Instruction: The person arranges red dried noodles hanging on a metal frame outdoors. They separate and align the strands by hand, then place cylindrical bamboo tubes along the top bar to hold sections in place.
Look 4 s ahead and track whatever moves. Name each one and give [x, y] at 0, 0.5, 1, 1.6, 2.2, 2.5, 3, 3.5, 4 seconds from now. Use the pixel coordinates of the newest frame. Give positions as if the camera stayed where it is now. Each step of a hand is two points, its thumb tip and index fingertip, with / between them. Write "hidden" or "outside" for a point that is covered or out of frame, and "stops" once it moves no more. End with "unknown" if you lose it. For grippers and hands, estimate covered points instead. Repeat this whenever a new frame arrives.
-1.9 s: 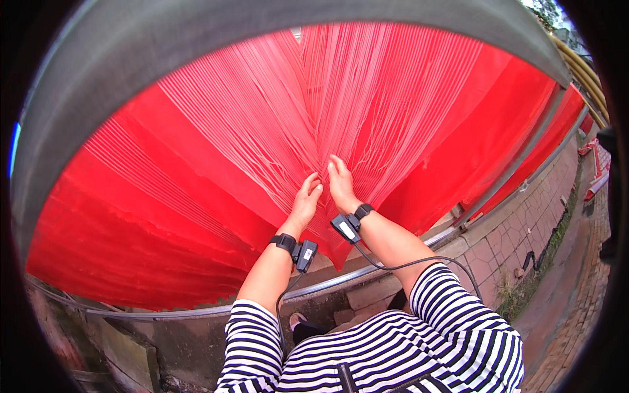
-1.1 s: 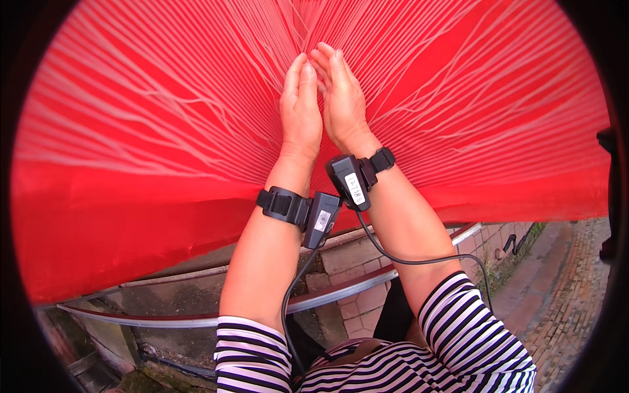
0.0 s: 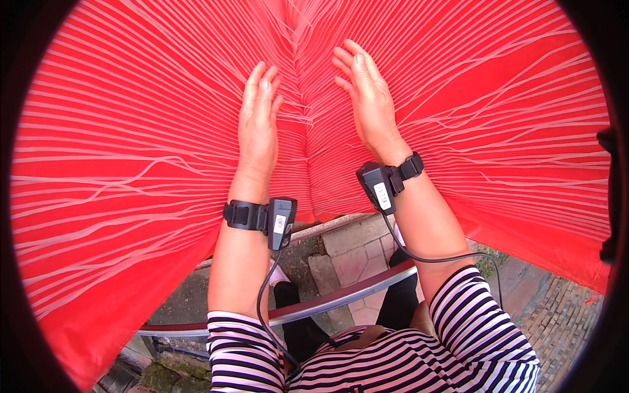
sheet of red noodles: [157, 147] [164, 142] [164, 139] [146, 127] [149, 130] [138, 122] [137, 128] [139, 109] hidden
sheet of red noodles: [467, 128] [470, 127] [472, 126] [473, 113] [471, 116] [476, 118] [486, 118] [498, 123] [502, 127]
left hand: [260, 80]/[262, 63] [251, 85]/[253, 70] [242, 91]/[242, 76] [277, 73]/[274, 58] outside outside outside outside unknown
right hand: [360, 56]/[347, 41] [379, 59]/[363, 45] [389, 61]/[372, 49] [352, 50]/[338, 39] [344, 44]/[323, 34] [341, 3]/outside outside [405, 4]/outside [416, 7]/[405, 0]

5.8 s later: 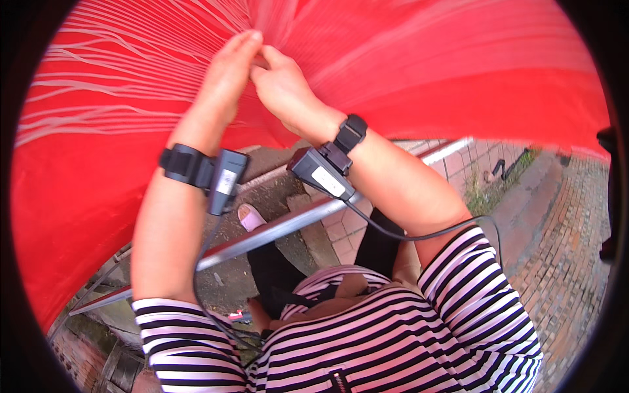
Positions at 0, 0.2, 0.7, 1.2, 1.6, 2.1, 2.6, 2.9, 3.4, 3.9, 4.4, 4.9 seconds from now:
sheet of red noodles: [423, 64] hidden hidden hidden hidden hidden hidden hidden hidden hidden hidden [89, 38]
sheet of red noodles: hidden hidden [488, 4] [488, 4] [488, 4] [488, 4] [488, 4] [488, 4] [488, 4] [488, 4] [488, 4] outside
left hand: [256, 35]/[255, 32] [258, 46]/[262, 36] [259, 32]/[266, 6] unknown
right hand: [248, 63]/[245, 53] [252, 104]/[243, 83] [386, 233]/[363, 220] [599, 147]/[597, 97] unknown

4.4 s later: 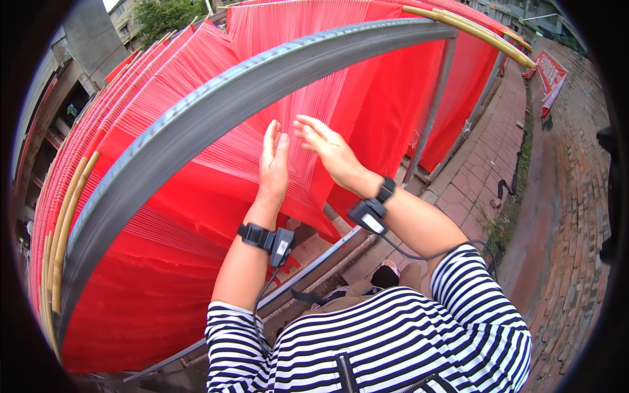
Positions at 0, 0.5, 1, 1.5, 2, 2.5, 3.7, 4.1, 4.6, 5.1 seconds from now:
sheet of red noodles: [226, 162] [226, 174] [219, 177] [216, 186] [222, 188] hidden [211, 140] [208, 121] [187, 127] [186, 138]
sheet of red noodles: [344, 103] [327, 116] [326, 112] [328, 116] [334, 119] [335, 121] [336, 84] [324, 81] [315, 95] [321, 104]
left hand: [284, 135]/[275, 121] [262, 150]/[255, 142] [249, 156]/[243, 149] [237, 164]/[231, 157] [227, 170]/[222, 164] unknown
right hand: [307, 130]/[298, 119] [301, 128]/[297, 125] [319, 124]/[315, 121] [333, 119]/[328, 117] [343, 115]/[337, 114] [350, 110]/[344, 110] [314, 112]/[307, 109] [305, 148]/[301, 144] [315, 149]/[314, 145] [331, 145]/[328, 144]

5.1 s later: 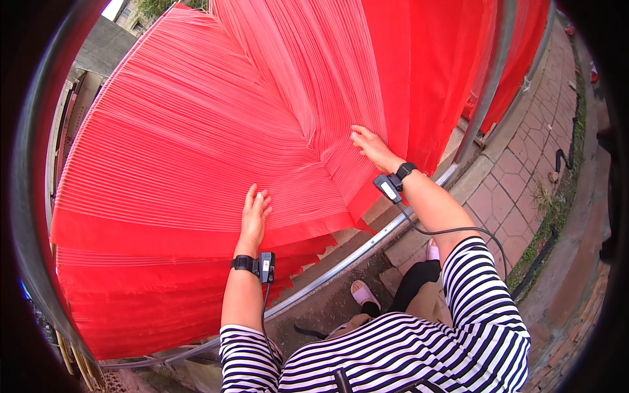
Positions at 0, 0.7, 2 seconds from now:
sheet of red noodles: [192, 152] hidden [211, 160]
sheet of red noodles: [334, 84] [345, 81] [345, 96]
right hand: [352, 133]/[351, 128] [366, 126]/[364, 123] [381, 121]/[380, 118]

